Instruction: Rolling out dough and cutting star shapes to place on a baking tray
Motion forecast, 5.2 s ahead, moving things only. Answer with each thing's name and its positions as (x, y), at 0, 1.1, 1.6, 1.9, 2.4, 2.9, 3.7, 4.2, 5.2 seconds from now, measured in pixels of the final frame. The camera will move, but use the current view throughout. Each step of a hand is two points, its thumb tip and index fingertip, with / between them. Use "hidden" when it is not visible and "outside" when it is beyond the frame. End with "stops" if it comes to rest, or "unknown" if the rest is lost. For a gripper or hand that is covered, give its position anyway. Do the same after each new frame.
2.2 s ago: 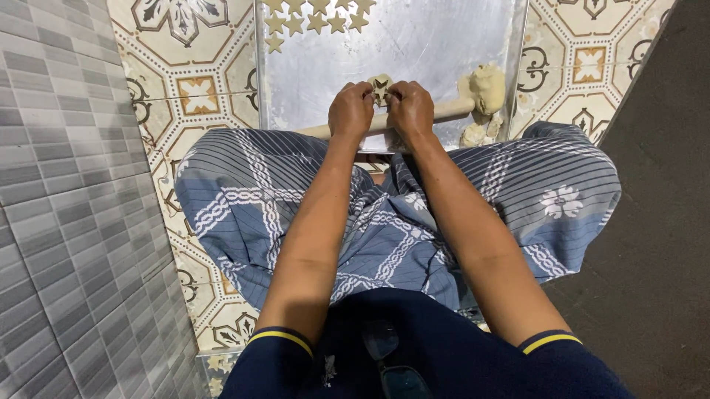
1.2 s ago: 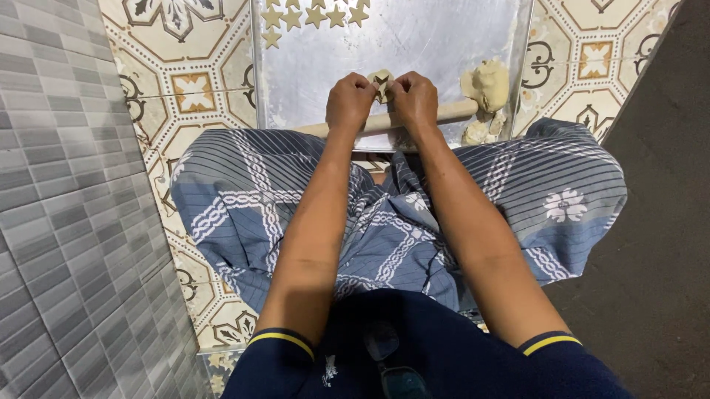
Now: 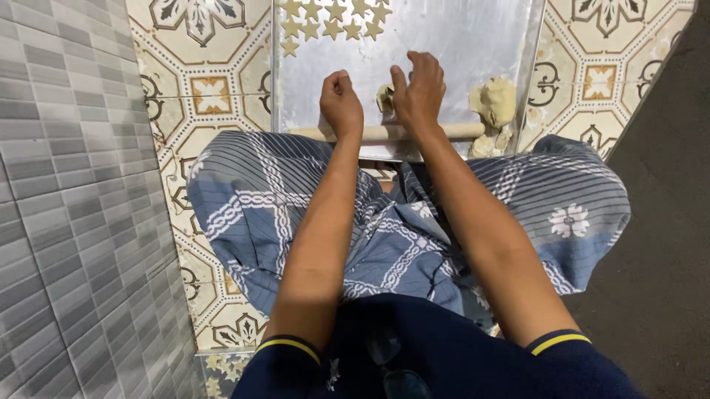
metal star cookie cutter: (389, 94) hidden hidden hidden hidden (392, 90) (395, 100) (396, 108) (400, 128)
small flattened piece of dough: (385, 96) hidden hidden hidden hidden (387, 90) (399, 95) (404, 121) (400, 124)
left hand: (344, 76)/(348, 76) (321, 68)/(321, 61) (319, 63)/(324, 60) (319, 66)/(326, 63) (321, 69)/(324, 65) (340, 76)/(341, 74) (388, 88)/(386, 85) (395, 114)/(397, 110) (392, 116)/(396, 110)
right hand: (395, 69)/(408, 54) (347, 56)/(368, 18) (346, 51)/(367, 14) (349, 45)/(371, 9) (357, 38)/(364, 13) (388, 93)/(404, 83) (399, 105)/(429, 70) (402, 130)/(406, 122) (401, 133)/(405, 124)

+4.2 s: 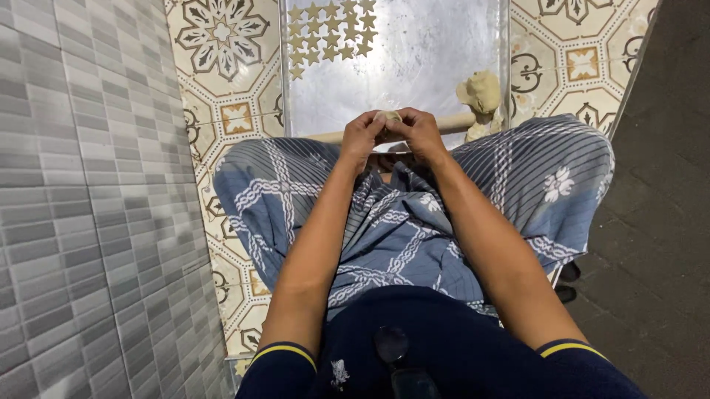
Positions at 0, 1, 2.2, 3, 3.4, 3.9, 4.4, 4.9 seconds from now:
metal star cookie cutter: (381, 111) (383, 123) (384, 126) (384, 125) (383, 125) (383, 125) (383, 130) (382, 123)

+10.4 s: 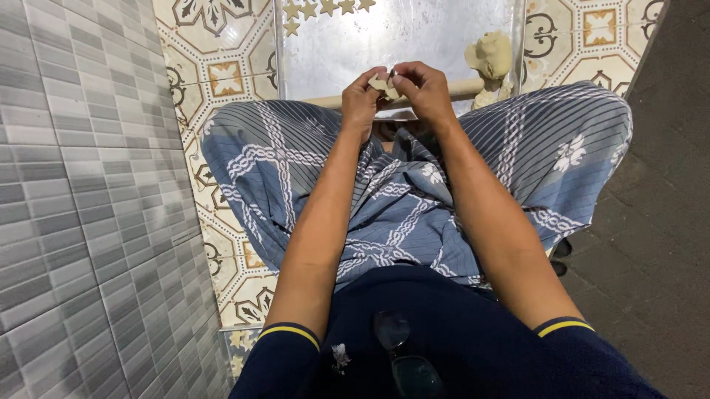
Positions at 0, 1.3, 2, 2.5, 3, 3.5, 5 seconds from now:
metal star cookie cutter: (389, 80) (394, 73) (387, 67) (391, 72) (406, 56) hidden hidden
small flattened piece of dough: (383, 85) (402, 57) stops
left hand: (383, 78)/(385, 69) (380, 75)/(388, 70) (386, 77)/(390, 68) (391, 83)/(389, 71) (378, 80)/(379, 68) (382, 78)/(371, 60) (339, 53)/(333, 51)
right hand: (396, 81)/(393, 72) (401, 81)/(404, 76) (389, 91)/(387, 72) (391, 91)/(388, 79) (409, 71)/(407, 62) (395, 64)/(395, 60) outside

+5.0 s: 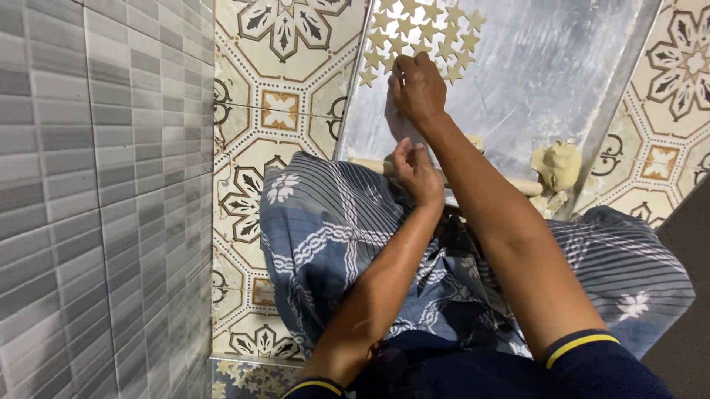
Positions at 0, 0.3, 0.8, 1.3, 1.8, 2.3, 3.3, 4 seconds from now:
small flattened piece of dough: (475, 143) (475, 143) (475, 143) (475, 143) (475, 143) (475, 143) (455, 157) (438, 157)
star-shaped dough cutout: hidden hidden hidden (396, 107) (384, 85) (384, 82) (386, 108) (386, 108)
left hand: (419, 149)/(410, 140) (421, 149)/(413, 139) (419, 149)/(412, 140) (421, 150)/(408, 144) (418, 152)/(407, 143) (419, 152)/(409, 144) (421, 169)/(408, 161) (446, 170)/(437, 159)
right hand: (395, 77)/(399, 66) (389, 73)/(397, 68) (396, 78)/(402, 69) (397, 118)/(404, 116) (386, 96)/(393, 95) (386, 91)/(393, 91) (457, 182)/(473, 167) (451, 198)/(448, 191)

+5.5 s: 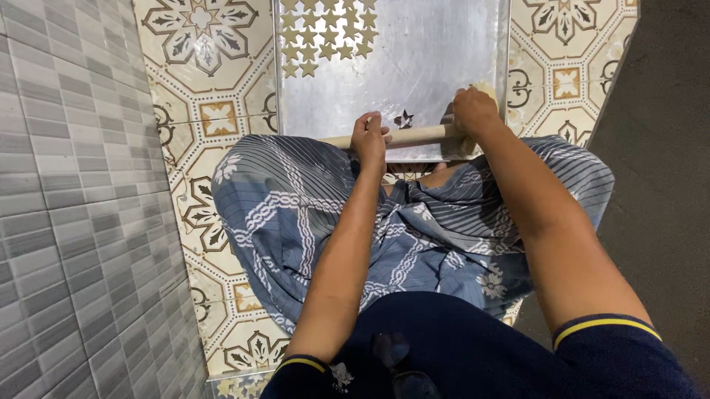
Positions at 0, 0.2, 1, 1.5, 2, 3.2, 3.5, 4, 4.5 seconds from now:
metal star cookie cutter: (405, 119) (405, 119) (405, 119) (405, 119) (405, 119) (405, 119) (405, 119) (405, 119) (442, 96)
large lump of dough: (481, 98) (482, 97) (457, 103) (475, 81) (482, 73) stops
left hand: (376, 117)/(373, 111) (374, 121)/(369, 113) (368, 135)/(364, 122) (372, 134)/(374, 124) (379, 130)/(381, 121) (393, 128)/(395, 119) (393, 139)/(389, 122) (365, 137)/(366, 128) (370, 139)/(366, 126)
right hand: (462, 108)/(467, 103) (461, 109)/(466, 102) (455, 97)/(455, 95) (500, 62)/(499, 56) (484, 96)/(492, 95) (396, 136)/(396, 129) (387, 156)/(390, 136) (391, 150)/(399, 133) (405, 115)/(416, 100)

